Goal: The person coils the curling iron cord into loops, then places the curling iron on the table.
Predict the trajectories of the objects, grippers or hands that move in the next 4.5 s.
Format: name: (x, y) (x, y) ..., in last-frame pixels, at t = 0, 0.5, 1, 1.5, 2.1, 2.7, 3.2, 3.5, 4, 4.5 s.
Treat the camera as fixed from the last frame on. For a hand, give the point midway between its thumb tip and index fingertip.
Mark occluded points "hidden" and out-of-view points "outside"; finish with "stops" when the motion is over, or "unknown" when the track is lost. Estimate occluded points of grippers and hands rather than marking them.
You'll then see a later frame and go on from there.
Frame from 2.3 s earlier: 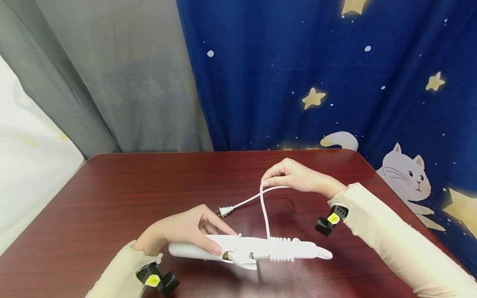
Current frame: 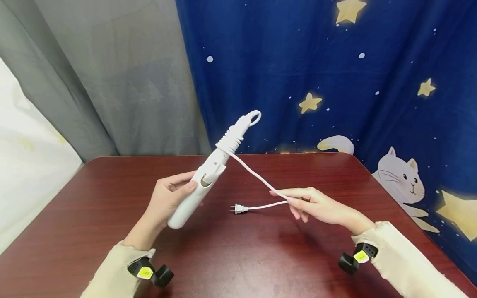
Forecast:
white curling iron with cord: (213, 167) (230, 172) (241, 187) (252, 224) (253, 245) (234, 226) (229, 206) (230, 204) (213, 177) (212, 167)
left hand: (195, 180) (206, 188) (210, 201) (219, 227) (223, 242) (221, 225) (215, 207) (218, 204) (198, 183) (194, 177)
right hand: (275, 199) (270, 205) (276, 197) (264, 187) (260, 175) (267, 182) (271, 191) (261, 200) (272, 186) (281, 198)

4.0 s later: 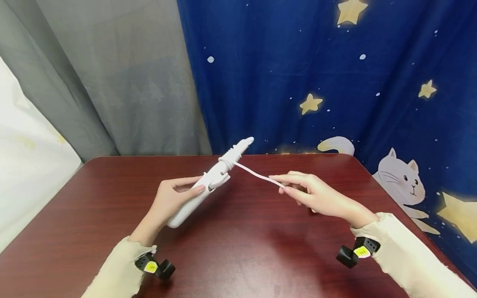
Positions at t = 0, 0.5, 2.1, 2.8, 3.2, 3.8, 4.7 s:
white curling iron with cord: (214, 177) (213, 168) (253, 220) (259, 253) (258, 251) (249, 234) (235, 187)
left hand: (198, 183) (195, 177) (224, 221) (233, 246) (237, 248) (236, 234) (219, 196)
right hand: (273, 187) (281, 199) (281, 196) (265, 187) (268, 182) (263, 180) (266, 194)

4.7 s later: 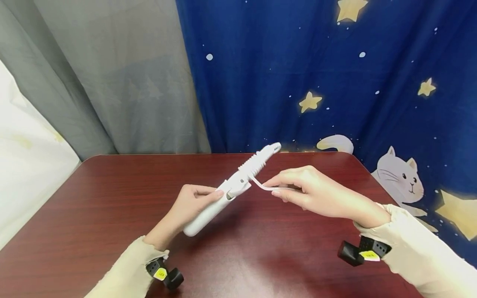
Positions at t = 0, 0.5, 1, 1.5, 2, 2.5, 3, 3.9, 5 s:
white curling iron with cord: (234, 185) (220, 163) (232, 173) (251, 210) (260, 241) (252, 250) (240, 225) (242, 193) (261, 238)
left hand: (218, 194) (202, 183) (207, 194) (221, 219) (229, 240) (228, 249) (227, 228) (221, 203) (233, 237)
right hand: (265, 192) (279, 192) (283, 196) unknown

